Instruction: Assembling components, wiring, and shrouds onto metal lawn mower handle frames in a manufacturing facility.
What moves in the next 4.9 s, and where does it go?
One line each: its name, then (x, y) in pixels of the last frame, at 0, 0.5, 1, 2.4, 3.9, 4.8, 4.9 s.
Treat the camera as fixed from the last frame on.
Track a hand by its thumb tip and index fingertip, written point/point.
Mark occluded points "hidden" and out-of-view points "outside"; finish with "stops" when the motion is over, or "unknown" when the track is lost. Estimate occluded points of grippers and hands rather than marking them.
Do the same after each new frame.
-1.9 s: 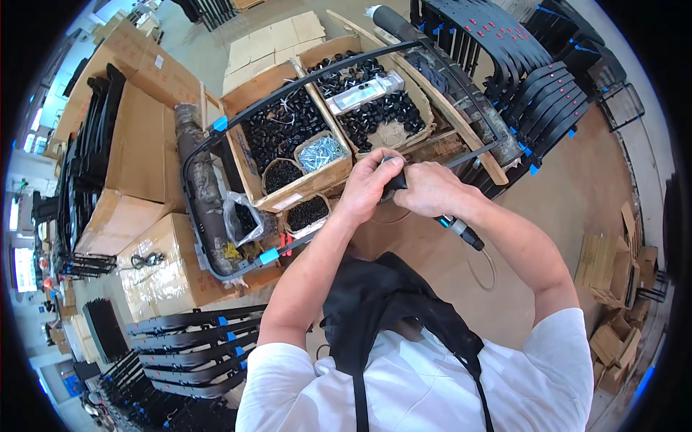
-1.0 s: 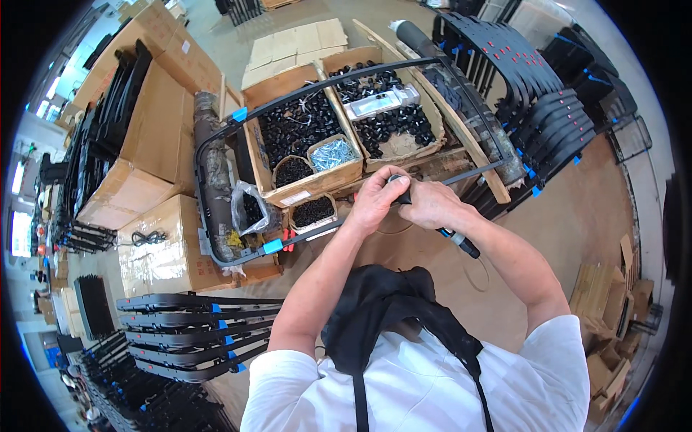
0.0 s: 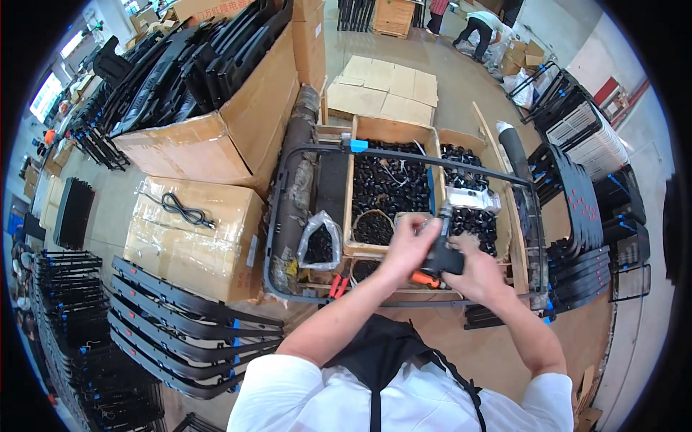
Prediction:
black pneumatic drill: (442, 255) (348, 213) (349, 207) (345, 202) (361, 203) stops
left hand: (435, 220)/(428, 227) (345, 186)/(339, 201) (346, 185)/(338, 195) (350, 186)/(330, 194) (363, 188)/(343, 191) stops
right hand: (448, 273)/(455, 237) (352, 224)/(355, 200) (353, 221)/(357, 194) (350, 221)/(351, 199) (365, 222)/(370, 192) (366, 220)/(366, 198) (367, 220)/(366, 199)

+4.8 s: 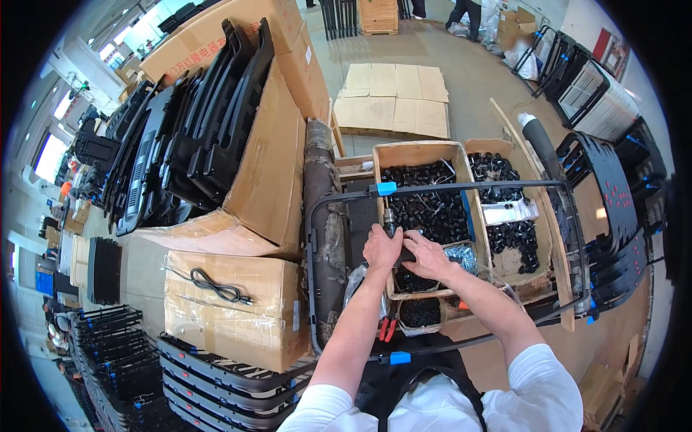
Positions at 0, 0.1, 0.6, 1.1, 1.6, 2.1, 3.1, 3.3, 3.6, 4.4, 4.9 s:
black pneumatic drill: (399, 247) (400, 249) (404, 294) (403, 404) (394, 395) (392, 388) (389, 389) (390, 390) (400, 398) (404, 386) (403, 382)
left hand: (400, 229)/(380, 233) (401, 230)/(380, 234) (405, 274)/(388, 278) (395, 388)/(393, 391) (388, 374)/(385, 379) (387, 370)/(380, 372) (386, 369)/(380, 372) (387, 370)/(381, 373) (399, 377)/(395, 380) (401, 366)/(392, 369) (403, 362)/(392, 363)
right hand: (407, 265)/(403, 242) (408, 266)/(404, 243) (417, 313)/(412, 286) (413, 413)/(409, 393) (398, 402)/(401, 383) (395, 399)/(400, 376) (395, 400)/(393, 383) (396, 402)/(396, 389) (407, 404)/(408, 387) (409, 398)/(415, 372) (410, 394)/(412, 372)

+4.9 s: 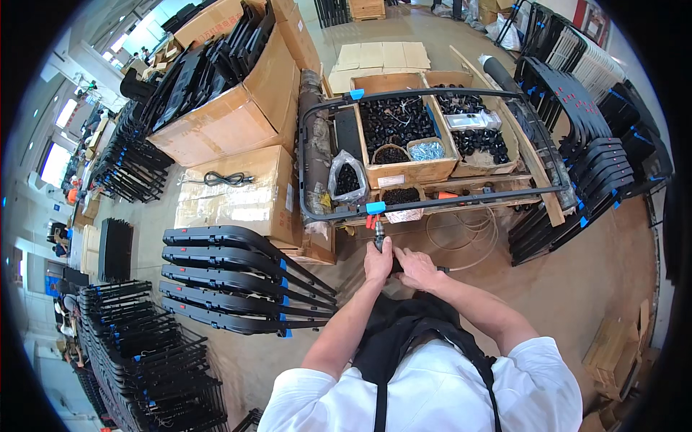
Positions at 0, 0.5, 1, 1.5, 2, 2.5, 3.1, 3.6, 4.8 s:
black pneumatic drill: (390, 261) (389, 266) (387, 283) (504, 220) (520, 192) (514, 189) stops
black threaded knob: hidden hidden hidden hidden (450, 178) (476, 125) (501, 94) (509, 94) (513, 94)
black threaded knob: hidden hidden hidden hidden hidden hidden hidden (516, 158) (562, 192)
left hand: (388, 238)/(379, 247) (388, 243)/(380, 253) (384, 265)/(382, 273) (467, 182)/(466, 181) (454, 172)/(452, 171) (479, 126)/(478, 128) (506, 95)/(503, 94) (510, 94)/(511, 91) (513, 92)/(514, 92)
right hand: (399, 278)/(398, 250) (399, 279)/(394, 258) (402, 295)/(397, 278) (498, 244)/(506, 230) (510, 216)/(512, 202) (502, 167)/(501, 170) (466, 179)/(463, 181) (515, 158)/(510, 157) (561, 197)/(562, 190)

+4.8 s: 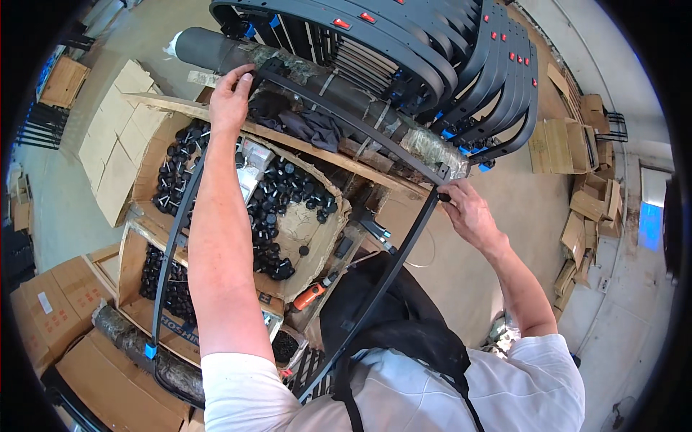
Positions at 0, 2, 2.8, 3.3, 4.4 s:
left hand: (248, 74)/(250, 67) (259, 76)/(251, 60) (263, 80)/(223, 63) (224, 83)/(193, 71) (168, 188)/(162, 161)
right hand: (447, 206)/(442, 191) (450, 213)/(460, 196) (436, 192)/(456, 201) (435, 192)/(454, 203) (446, 196)/(456, 191)

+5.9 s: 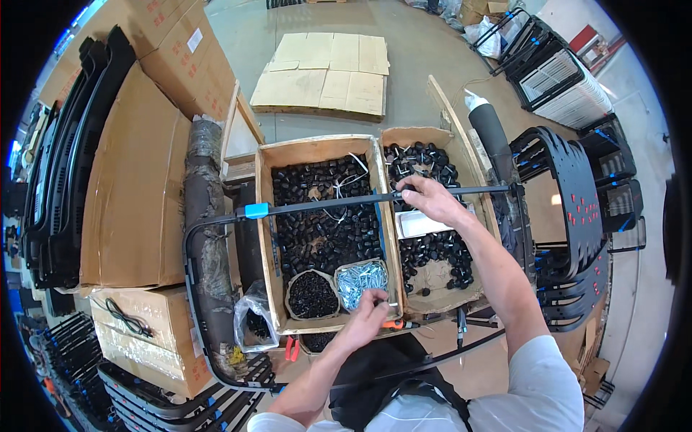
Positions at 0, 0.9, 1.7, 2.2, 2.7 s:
black threaded knob: (378, 302) (349, 351) (407, 373) (412, 371) (417, 368)
left hand: (385, 301)/(385, 300) (356, 358)/(351, 344) (410, 379)/(409, 367) (413, 376)/(415, 362) (417, 375)/(420, 368)
right hand: (406, 195)/(401, 189) (399, 188)/(411, 182) (377, 166)/(384, 160) (384, 178)/(398, 171) (382, 177)/(402, 169)

